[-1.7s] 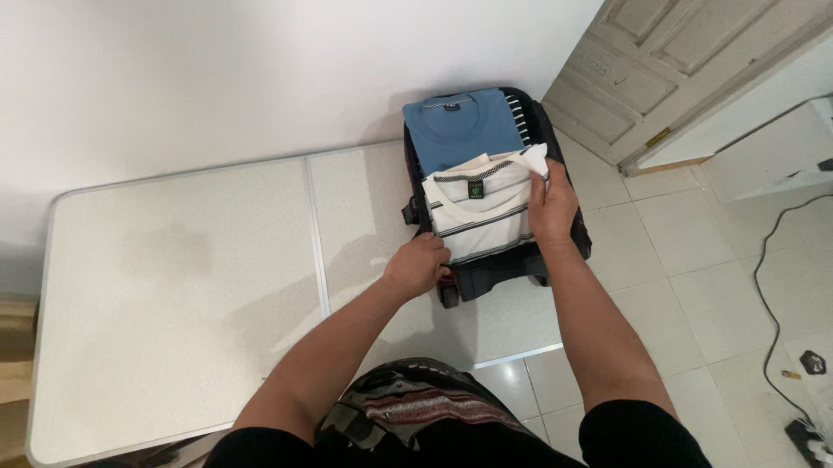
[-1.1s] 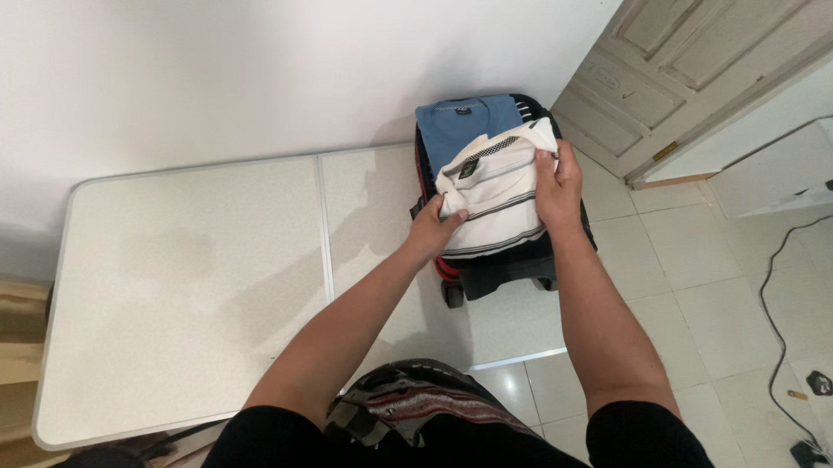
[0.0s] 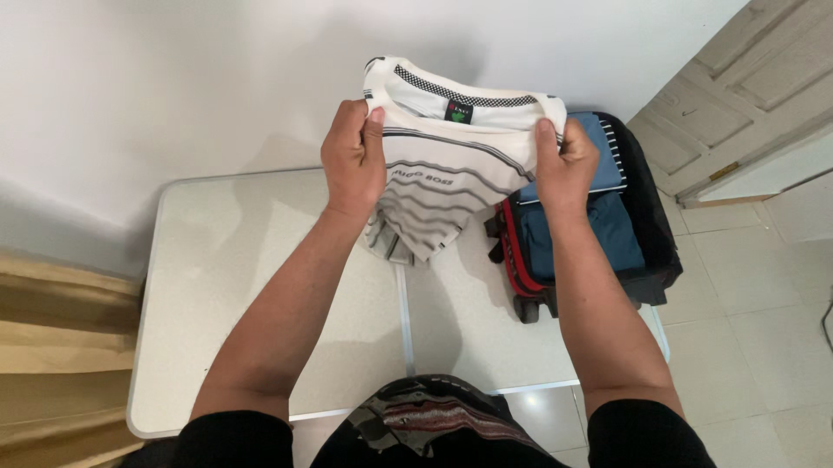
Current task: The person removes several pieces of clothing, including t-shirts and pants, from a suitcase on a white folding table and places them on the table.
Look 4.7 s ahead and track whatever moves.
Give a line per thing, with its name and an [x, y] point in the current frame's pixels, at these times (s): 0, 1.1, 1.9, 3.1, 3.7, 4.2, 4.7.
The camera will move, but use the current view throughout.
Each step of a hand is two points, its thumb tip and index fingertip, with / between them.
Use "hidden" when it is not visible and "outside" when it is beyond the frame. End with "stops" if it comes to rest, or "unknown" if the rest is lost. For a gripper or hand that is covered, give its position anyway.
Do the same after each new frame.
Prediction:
white t-shirt with dark stripes: [442, 159] hidden [359, 235] stops
teal blue t-shirt: [592, 237] [570, 237] [479, 207] [398, 193] [373, 174] [301, 170] [357, 205]
dark navy garment: hidden hidden [580, 239] [580, 239] [580, 239] [580, 239] [602, 227]
right hand: [541, 122]/[540, 133] [568, 240]/[570, 224] [450, 157]/[458, 150] [469, 127]/[466, 112] [467, 180]/[462, 165] [539, 234]/[546, 228] [540, 243]/[549, 241]

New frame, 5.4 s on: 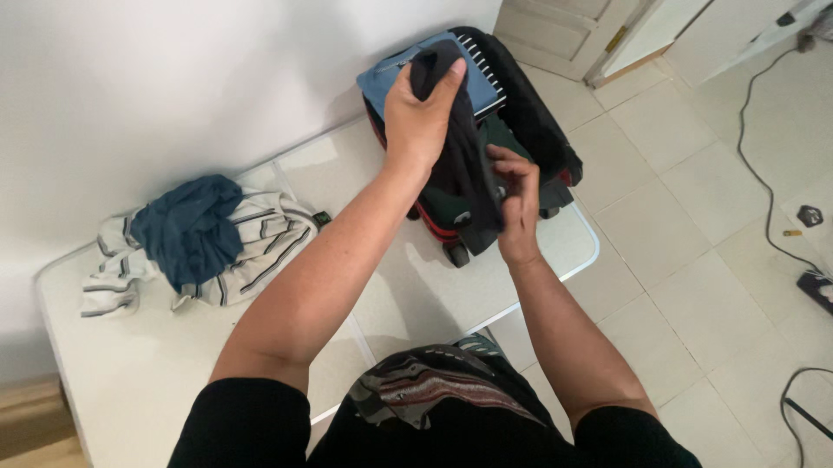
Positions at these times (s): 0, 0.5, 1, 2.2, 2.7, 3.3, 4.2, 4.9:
dark navy garment: [462, 137] [437, 196] [362, 194] [256, 187] [199, 200] [200, 225] stops
dark green t-shirt: [492, 149] [492, 149] [492, 149] [492, 149] [493, 172] [458, 133] [451, 184] [385, 155]
left hand: [460, 66]/[454, 69] [467, 95]/[451, 121] [430, 103]/[426, 119] [277, 158]/[262, 135] [241, 205]/[187, 179] [458, 168]/[441, 148] [409, 170]/[410, 176] [317, 94]/[335, 95]
right hand: [491, 186]/[498, 174] [460, 166]/[466, 162] [460, 149]/[466, 121] [425, 171]/[427, 150] [481, 202]/[489, 181] [498, 133]/[506, 137] [500, 111]/[469, 117] [427, 148]/[431, 142]

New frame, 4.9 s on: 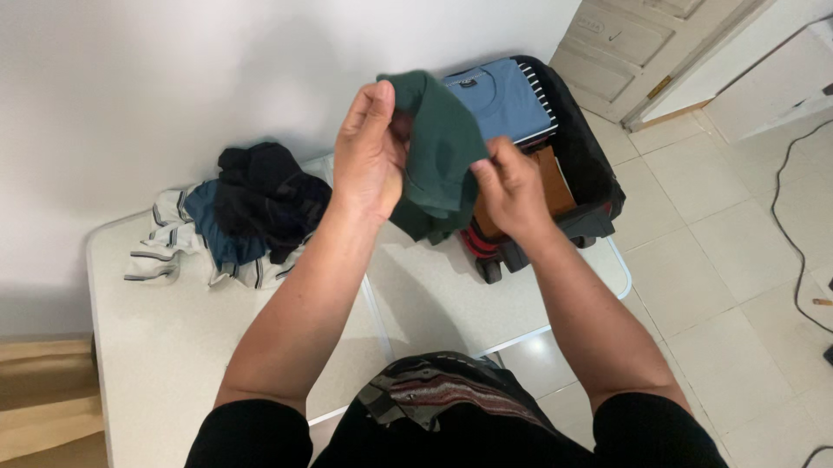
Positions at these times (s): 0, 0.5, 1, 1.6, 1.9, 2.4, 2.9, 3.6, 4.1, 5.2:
dark navy garment: [271, 198] [271, 198] [271, 198] [271, 198] [271, 198] [271, 198] [271, 198] [275, 238] [250, 248] [250, 248]
dark green t-shirt: [436, 156] [494, 141] [400, 180] [371, 236] [384, 194] [260, 133] [249, 184] [236, 196] [208, 194] [208, 194]
rust orange shirt: [547, 185] [547, 185] [547, 185] [547, 185] [547, 185] [547, 185] [538, 190] [531, 164] [508, 132] [434, 213]
left hand: [383, 89]/[399, 93] [421, 212]/[419, 212] [328, 137]/[350, 152] [181, 78]/[176, 71] [371, 192]/[340, 138] [231, 94]/[201, 64] [333, 254]/[329, 217] [294, 286]/[275, 261] [360, 229]/[358, 224] [461, 180]/[458, 183]
right hand: [473, 156]/[478, 151] [590, 6]/outside [515, 106]/[533, 76] [439, 204]/[436, 193] [392, 155]/[386, 148] [447, 170]/[444, 165] [531, 225]/[539, 202] [563, 168]/[574, 168] [569, 106]/[579, 107] [466, 197]/[470, 172]

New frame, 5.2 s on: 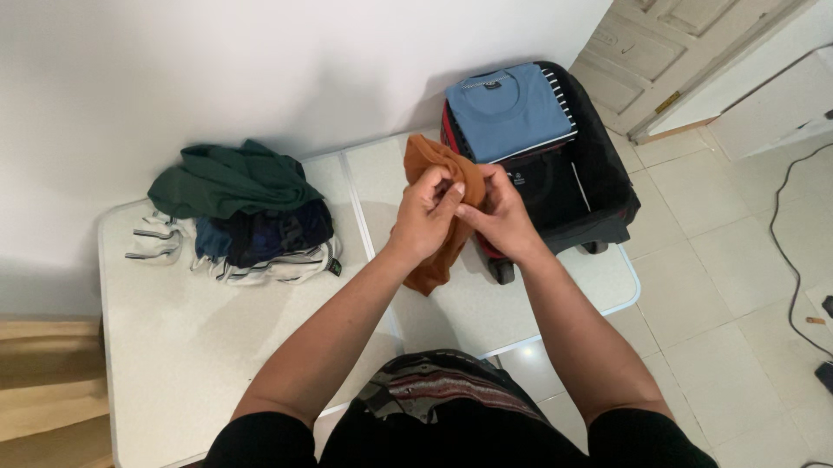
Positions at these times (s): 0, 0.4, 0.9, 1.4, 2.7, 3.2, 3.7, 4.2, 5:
rust orange shirt: [440, 214] [446, 204] [419, 203] [441, 161] [416, 201] [419, 167] [453, 181] [413, 249] [247, 190]
left hand: [459, 186]/[456, 188] [409, 156]/[406, 155] [353, 156]/[345, 147] [292, 147]/[276, 130] [376, 82]/[371, 72] [260, 105]/[251, 103] [443, 218]/[436, 175] [394, 200]/[387, 182] [300, 204]/[265, 188]
right hand: [463, 203]/[468, 178] [506, 183]/[500, 171] [495, 180]/[508, 168] [587, 81]/[595, 77] [412, 278]/[397, 238] [557, 86]/[553, 88] [511, 137]/[524, 136] [432, 285]/[423, 256] [460, 236]/[459, 232]

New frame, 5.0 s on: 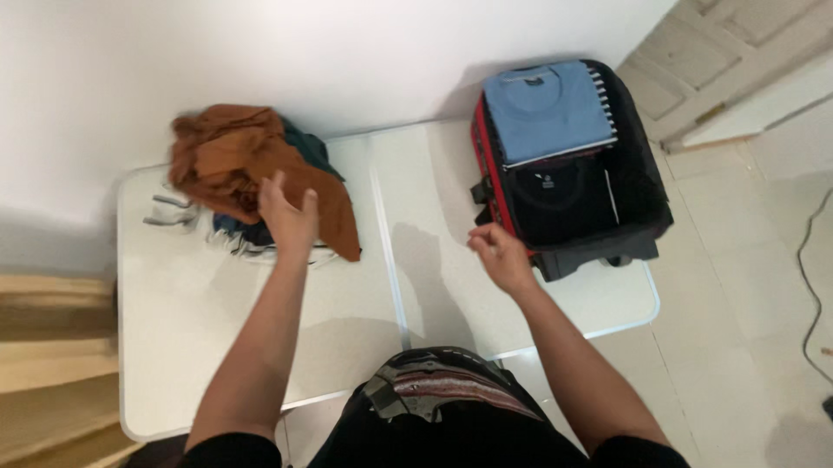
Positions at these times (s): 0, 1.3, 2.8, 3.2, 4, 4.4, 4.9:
rust orange shirt: [258, 169] [211, 169] stops
black t-shirt: [560, 199] [720, 161] [526, 143] [408, 185] [330, 210] [323, 200] [374, 250]
left hand: [311, 192]/[277, 172] [556, 207]/[535, 180] [478, 155]/[464, 136] [338, 158]/[344, 156] [202, 144]/[216, 119] [274, 164]/[223, 98] [358, 217]/[352, 193]
right hand: [474, 240]/[474, 235] [716, 114]/[725, 113] [530, 231]/[557, 187] [530, 183]/[527, 171] [407, 254]/[414, 212] [468, 188]/[476, 167] [436, 215]/[441, 188]

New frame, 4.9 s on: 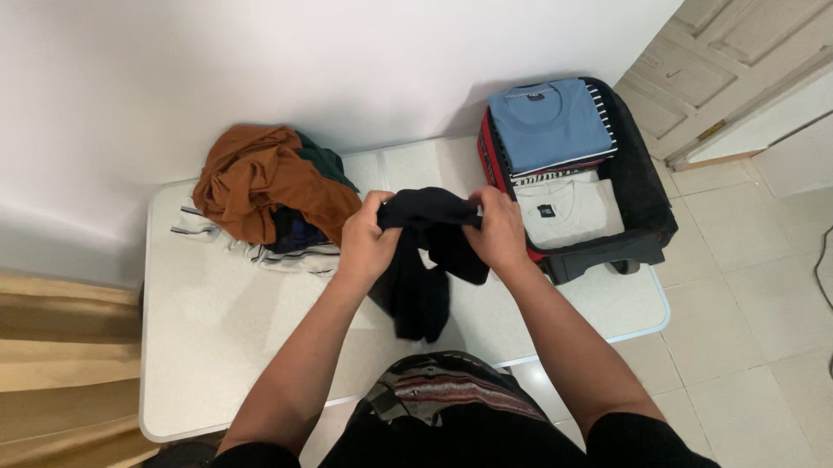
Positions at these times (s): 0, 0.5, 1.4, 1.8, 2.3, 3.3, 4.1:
black t-shirt: [423, 247] [416, 240] [416, 257] [408, 220] [430, 214] [251, 115] [270, 155]
left hand: [400, 223]/[395, 201] [383, 225]/[366, 194] [411, 171]/[408, 180] [337, 120]/[347, 137] [382, 159]/[370, 131] [220, 134]/[199, 129] [530, 261]/[534, 253]
right hand: [469, 223]/[475, 198] [547, 185]/[548, 181] [448, 216]/[461, 204] [468, 234]/[487, 235] [523, 198]/[525, 203] [488, 218]/[492, 216] [544, 248]/[548, 220]

